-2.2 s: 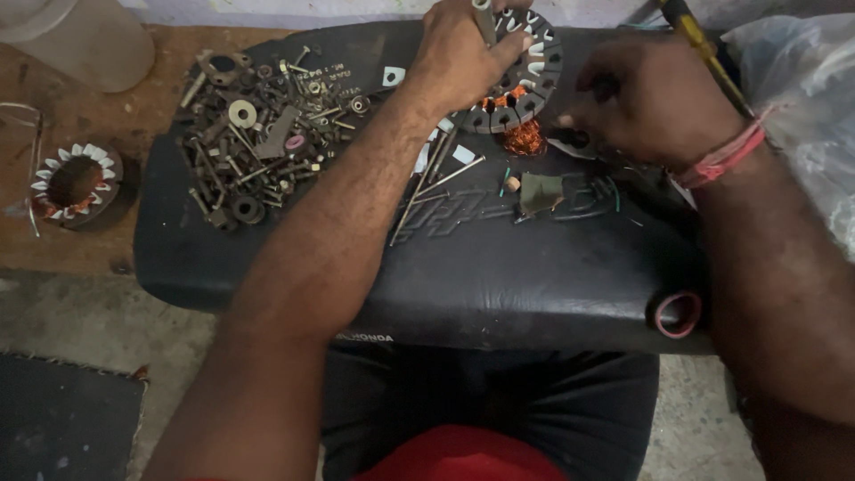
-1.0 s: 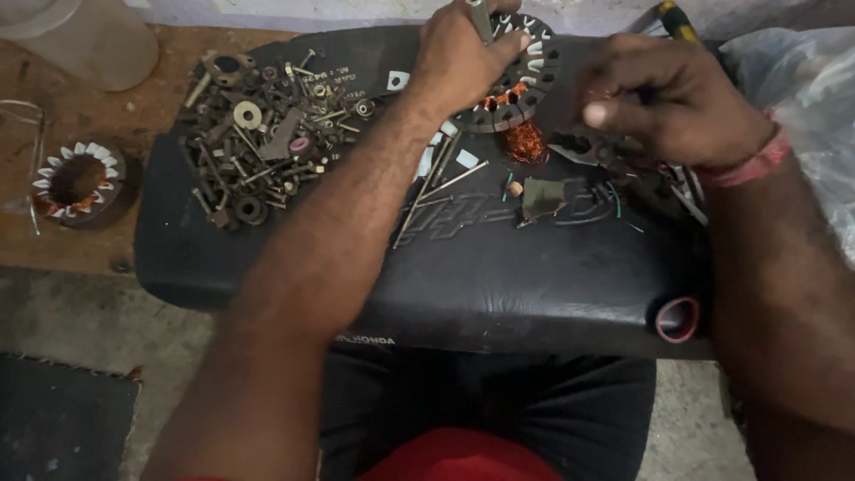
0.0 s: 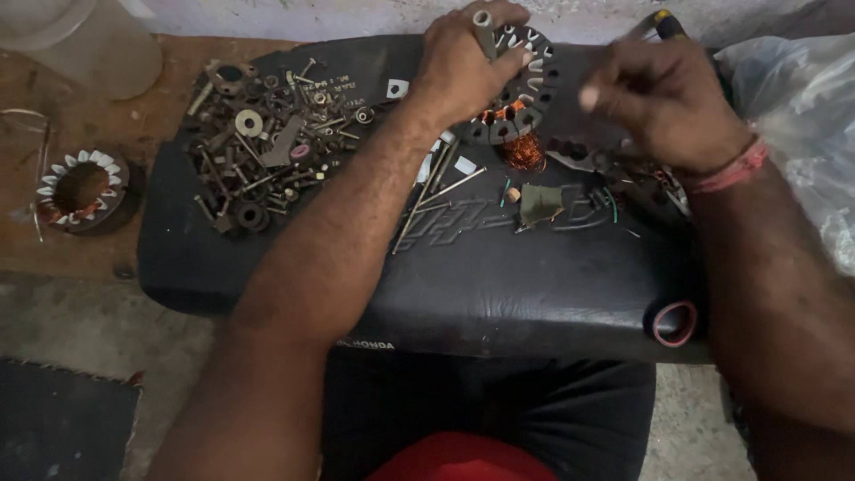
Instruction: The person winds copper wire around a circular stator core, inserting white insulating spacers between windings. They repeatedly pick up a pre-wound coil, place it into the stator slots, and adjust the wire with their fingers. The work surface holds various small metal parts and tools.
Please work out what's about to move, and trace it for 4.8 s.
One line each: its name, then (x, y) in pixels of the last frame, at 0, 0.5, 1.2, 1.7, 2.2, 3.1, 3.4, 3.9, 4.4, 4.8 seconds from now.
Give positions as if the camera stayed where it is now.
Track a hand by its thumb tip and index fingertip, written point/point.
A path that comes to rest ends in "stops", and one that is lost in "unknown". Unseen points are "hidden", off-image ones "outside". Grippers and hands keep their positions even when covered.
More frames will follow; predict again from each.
round stator core with metal shaft: (502, 84) (491, 76) (480, 71) (480, 70) (495, 70) stops
ball of copper wire: (521, 151) (521, 151) (521, 151) (521, 137) (591, 70) (592, 48) (569, 75) (568, 70) (547, 42) (601, 61)
left hand: (523, 53)/(520, 16) (507, 45)/(494, 14) (497, 2)/(463, 34) (493, 3)/outside (572, 57)/outside (610, 97)/outside (606, 95)/(612, 39) (599, 84)/(581, 50) (595, 49)/(568, 10) (623, 90)/outside
right hand: (583, 93)/(591, 102) (605, 132)/(597, 132) (631, 62)/(632, 66) (527, 174)/(533, 124) (620, 83)/(593, 97) (710, 38)/(598, 41) (691, 78)/(585, 69) (599, 93)/(582, 74) (602, 136)/outside (598, 142)/outside

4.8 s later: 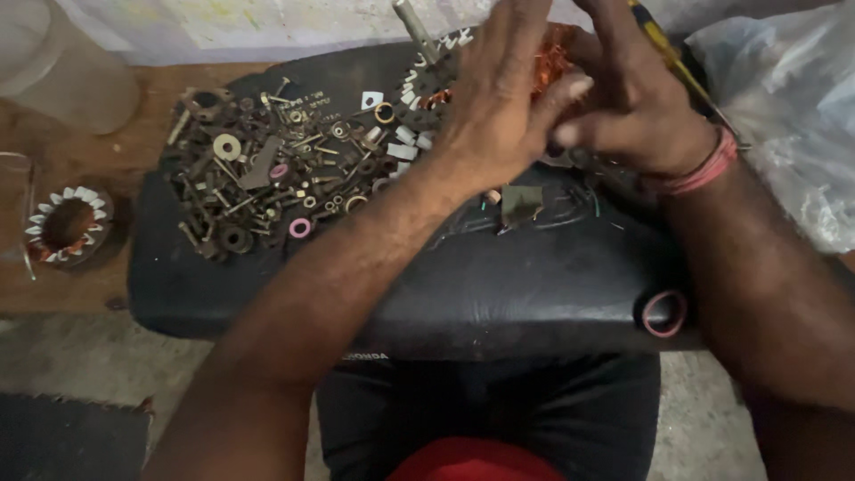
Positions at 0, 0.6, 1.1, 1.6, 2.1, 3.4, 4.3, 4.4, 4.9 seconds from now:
round stator core with metal shaft: (442, 77) (442, 77) (490, 83) (575, 102) (565, 129) stops
ball of copper wire: (549, 64) hidden hidden (650, 55) (646, 73) stops
bunch of white insulating spacers: (407, 144) (407, 144) (407, 144) (407, 144) (407, 144) hidden (388, 182) (381, 171) (428, 167)
small white insulating spacer: (444, 176) (444, 176) (444, 176) (444, 176) (444, 176) (444, 176) (457, 188) (459, 190) (467, 197)
left hand: (581, 88)/outside (468, 11)/outside (479, 30)/(467, 20) (560, 54)/(547, 17) (395, 264)/(378, 216) (396, 221)/(407, 195) (372, 189)/(375, 183) (366, 181)/(366, 175) (421, 182)/(415, 177)
right hand: (554, 144)/outside (600, 60)/(588, 47) (618, 77)/(611, 53) (685, 0)/outside (434, 202)/(424, 155) (435, 143)/(410, 120) (426, 154)/(428, 144) (443, 151)/(449, 142) (476, 183)/(464, 167)

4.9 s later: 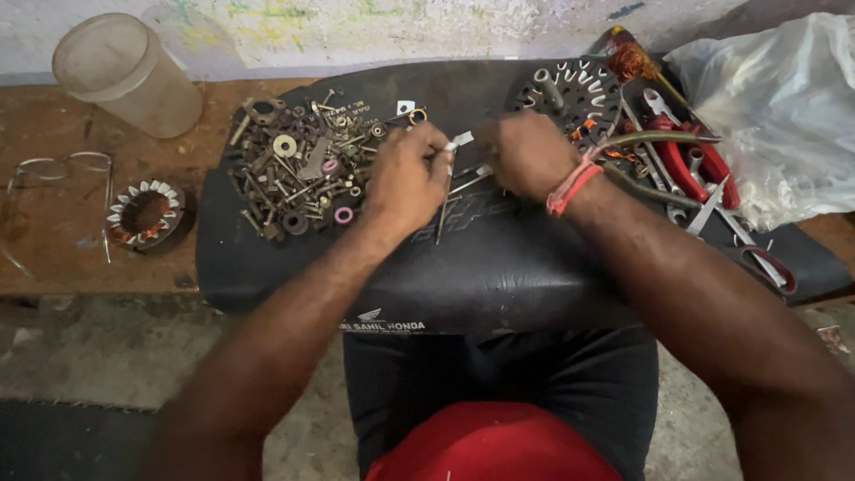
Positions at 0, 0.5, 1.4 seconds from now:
bunch of white insulating spacers: (450, 146) (435, 189) (434, 187)
left hand: (446, 154)/(441, 150) (430, 182)/(433, 169) (425, 184)/(425, 174)
right hand: (492, 158)/(481, 144) (501, 164)/(496, 159) (530, 195)/(533, 184)

